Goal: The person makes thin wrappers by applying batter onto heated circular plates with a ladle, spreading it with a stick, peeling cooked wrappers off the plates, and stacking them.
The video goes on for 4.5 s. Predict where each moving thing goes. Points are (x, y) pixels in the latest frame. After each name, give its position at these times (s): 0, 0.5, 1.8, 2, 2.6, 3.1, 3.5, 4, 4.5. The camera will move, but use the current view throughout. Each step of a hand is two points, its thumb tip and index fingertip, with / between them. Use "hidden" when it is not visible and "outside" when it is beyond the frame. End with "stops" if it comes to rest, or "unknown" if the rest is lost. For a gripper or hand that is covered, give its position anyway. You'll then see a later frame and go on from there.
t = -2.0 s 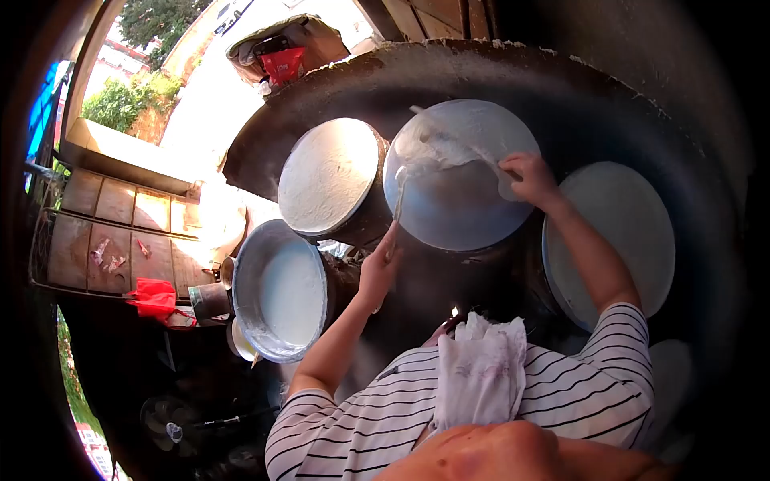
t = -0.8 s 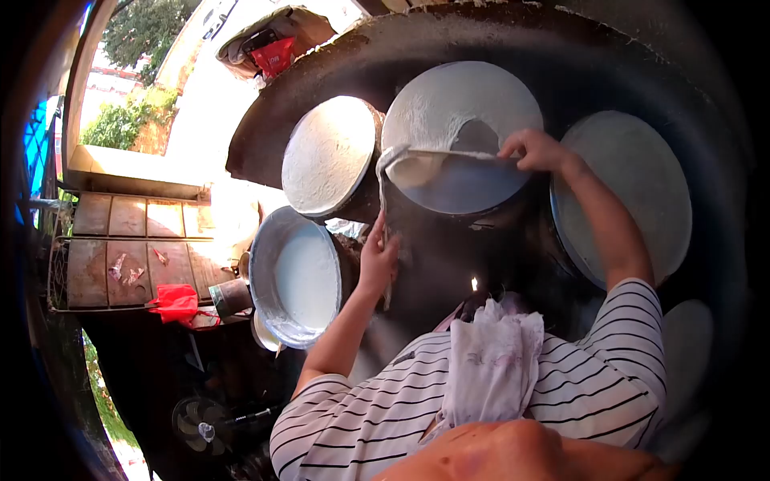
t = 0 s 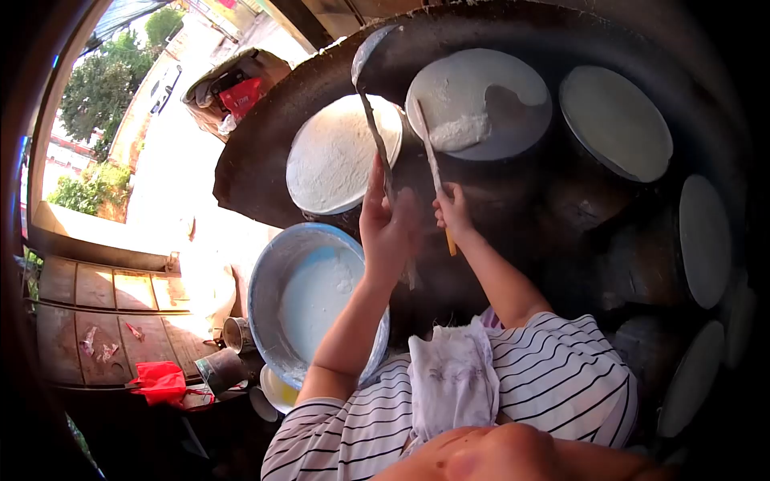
metal ladle: (374, 130) (362, 148) (517, 56) (507, 65) (478, 58) (473, 79) (495, 113) (295, 229) (368, 271)
flat wooden spreading stick: (433, 166) (455, 169) (544, 90) (556, 99) (541, 104) (537, 124) (471, 95) (477, 149) (444, 123)
left hand: (407, 193)/(377, 154) (388, 217)/(366, 176) (521, 116)/(507, 82) (514, 115)/(496, 84) (468, 71)/(472, 70) (468, 82)/(465, 91) (496, 116)/(493, 130) (298, 244)/(305, 264) (354, 217)/(340, 199)
right hand: (438, 190)/(440, 187) (458, 198)/(459, 192) (564, 121)/(563, 111) (575, 137)/(575, 124) (564, 134)/(561, 122) (572, 156)/(568, 145) (514, 172)/(513, 157) (515, 179)/(509, 164) (490, 173)/(487, 155)

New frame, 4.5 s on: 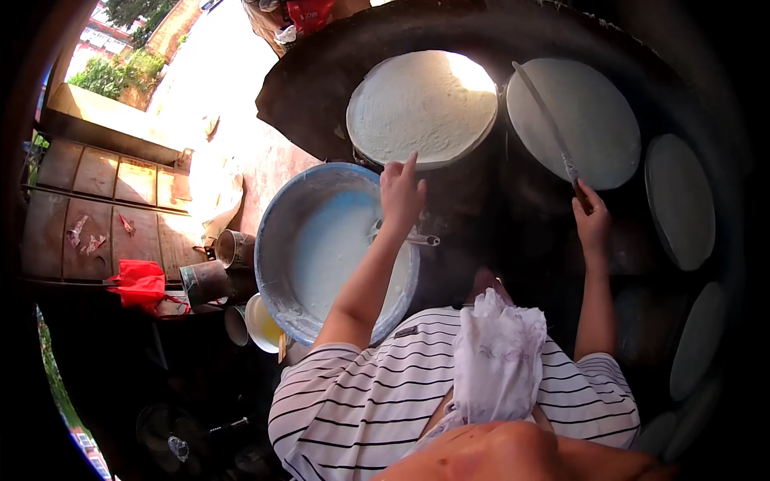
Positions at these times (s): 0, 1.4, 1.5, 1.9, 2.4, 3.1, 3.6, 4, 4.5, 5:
metal ladle: (409, 237) (409, 237) hidden hidden hidden hidden hidden hidden hidden (388, 251)
flat wooden spreading stick: (553, 130) (526, 68) (568, 24) hidden outside hidden hidden hidden outside (648, 250)
thin round wrapper: (422, 107) (459, 132) (491, 140) (716, 358) (635, 455) outside hidden outside hidden hidden
thin round wrapper: (697, 340) (697, 340) (697, 340) (697, 340) (658, 464) hidden hidden hidden hidden hidden
left hand: (424, 183)/(416, 159) (451, 206)/(463, 178) (472, 215)/(489, 198) (676, 358)/(681, 366) (630, 452)/(631, 460) unknown
right hand: (576, 200)/(580, 181) (539, 111)/(543, 108) (588, 139)/(591, 132) unknown

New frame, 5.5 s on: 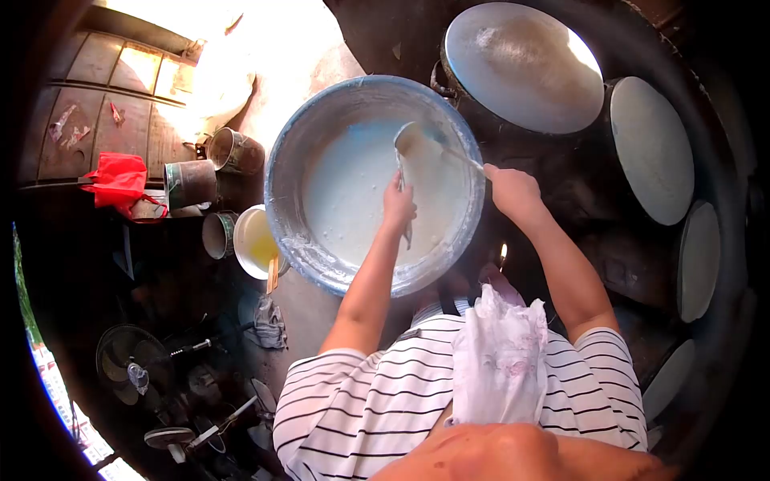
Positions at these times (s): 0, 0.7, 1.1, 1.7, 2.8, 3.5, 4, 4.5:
metal ladle: (402, 174) (426, 175) hidden (141, 201) (638, 81) (572, 47) (519, 34) (485, 42)
flat wooden spreading stick: (460, 156) (481, 212) (584, 70) (490, 147) (623, 176) (598, 91) (591, 93) (571, 54)
left hand: (410, 188)/(399, 171) (417, 173)/(423, 201) unknown
right hand: (495, 189)/(488, 181) (507, 257)/(496, 227) (615, 292)/(588, 106) (530, 299)/(502, 248) (598, 239)/(604, 220) (592, 130)/(595, 114) (588, 132)/(588, 119) (586, 101)/(584, 88)

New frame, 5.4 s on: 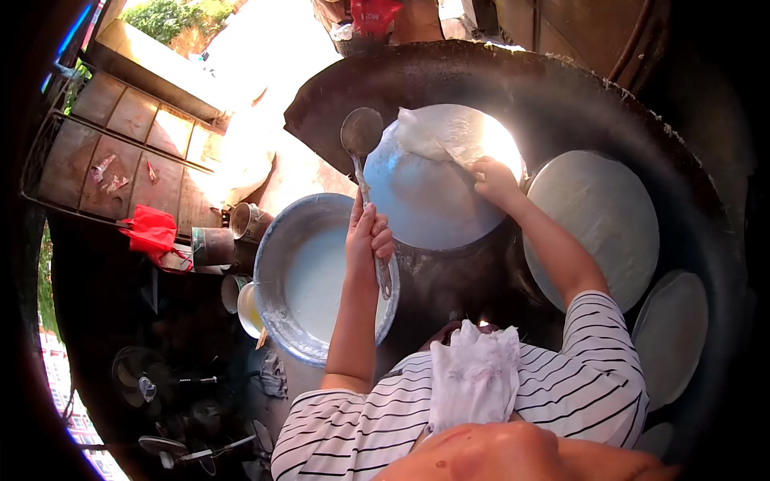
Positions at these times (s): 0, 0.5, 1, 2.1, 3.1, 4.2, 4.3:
metal ladle: (363, 186) (339, 187) (316, 208) (273, 229) (250, 271) (444, 202) (436, 199)
flat wooden spreading stick: (455, 156) (431, 159) (432, 178) (401, 214) (441, 252) (524, 224) (513, 232)
left hand: (367, 207)/(364, 188) (354, 212)/(342, 193) (334, 231)/(316, 209) (271, 254)/(274, 223) (263, 296)/(254, 263) (429, 210)/(418, 227) (428, 204)/(415, 221)
right hand: (480, 179)/(472, 170) (476, 182)/(464, 174) (499, 190)/(483, 183) (427, 279)/(431, 258) (441, 283)/(448, 269) (516, 280)/(520, 262) (509, 278)/(511, 261)

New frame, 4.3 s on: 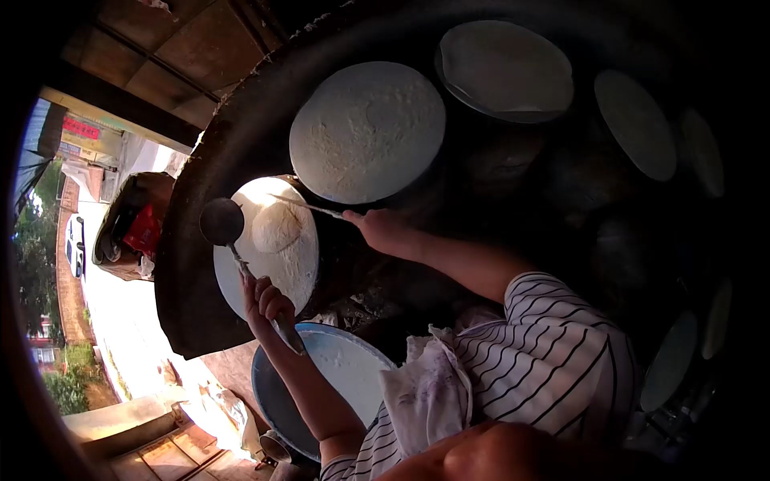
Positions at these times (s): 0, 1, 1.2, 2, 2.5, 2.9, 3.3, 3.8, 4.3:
metal ladle: (242, 265) (206, 316) (199, 326) (723, 285) (720, 258) (717, 232) (708, 206) (706, 201) (708, 218)
flat wooden spreading stick: (315, 208) (270, 213) (307, 283) (696, 304) (711, 282) (714, 282) (712, 268) (714, 244) (713, 240)
left hand: (245, 273)/(251, 290) (200, 325)/(219, 348) (180, 322)/(190, 346) (722, 280)/(718, 282) (719, 258)/(719, 258) (715, 237)/(718, 232) (704, 212)/(705, 204) (701, 215)/(701, 202) (703, 238)/(704, 220)
right hand: (357, 226)/(345, 219) (320, 232)/(311, 219) (354, 282)/(341, 273) (677, 316)/(679, 312) (692, 292)/(698, 290) (695, 293)/(699, 290) (692, 286)/(698, 280) (701, 270)/(705, 262) (705, 273)/(707, 263)

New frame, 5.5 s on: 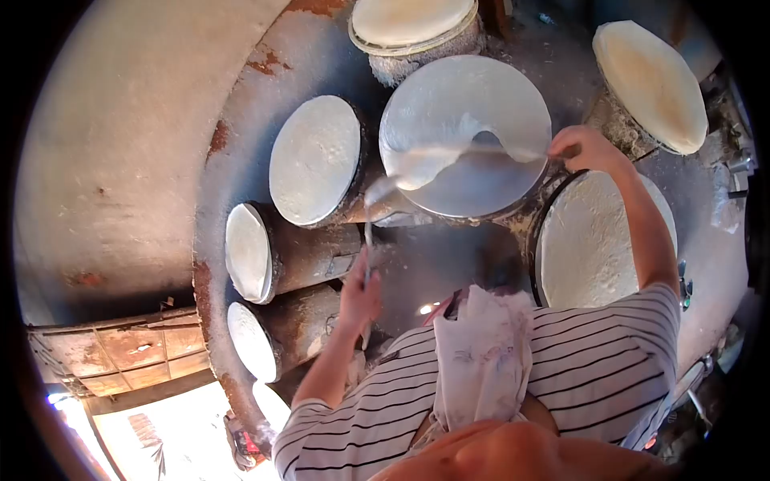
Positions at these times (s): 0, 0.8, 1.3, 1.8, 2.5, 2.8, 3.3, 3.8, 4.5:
metal ladle: (368, 234) (293, 214) (253, 240) (311, 226) (433, 185) (460, 171) (438, 184) (438, 224) (336, 445)
flat wooden spreading stick: (481, 152) (368, 177) (430, 215) (474, 202) (532, 175) (549, 188) (545, 219) (510, 170) (279, 320)
left hand: (377, 275)/(369, 250) (317, 258)/(297, 221) (274, 273)/(258, 242) (330, 274)/(315, 233) (443, 237)/(428, 191) (463, 220)/(456, 177) (442, 182)/(439, 187) (427, 235)/(426, 257) (331, 444)/(333, 446)
right hand: (562, 156)/(551, 145) (379, 215)/(383, 205) (415, 237)/(429, 224) (475, 252)/(482, 235) (544, 227)/(543, 206) (555, 240)/(557, 218) (550, 253)/(548, 238) (535, 247)/(537, 231) (319, 332)/(320, 327)

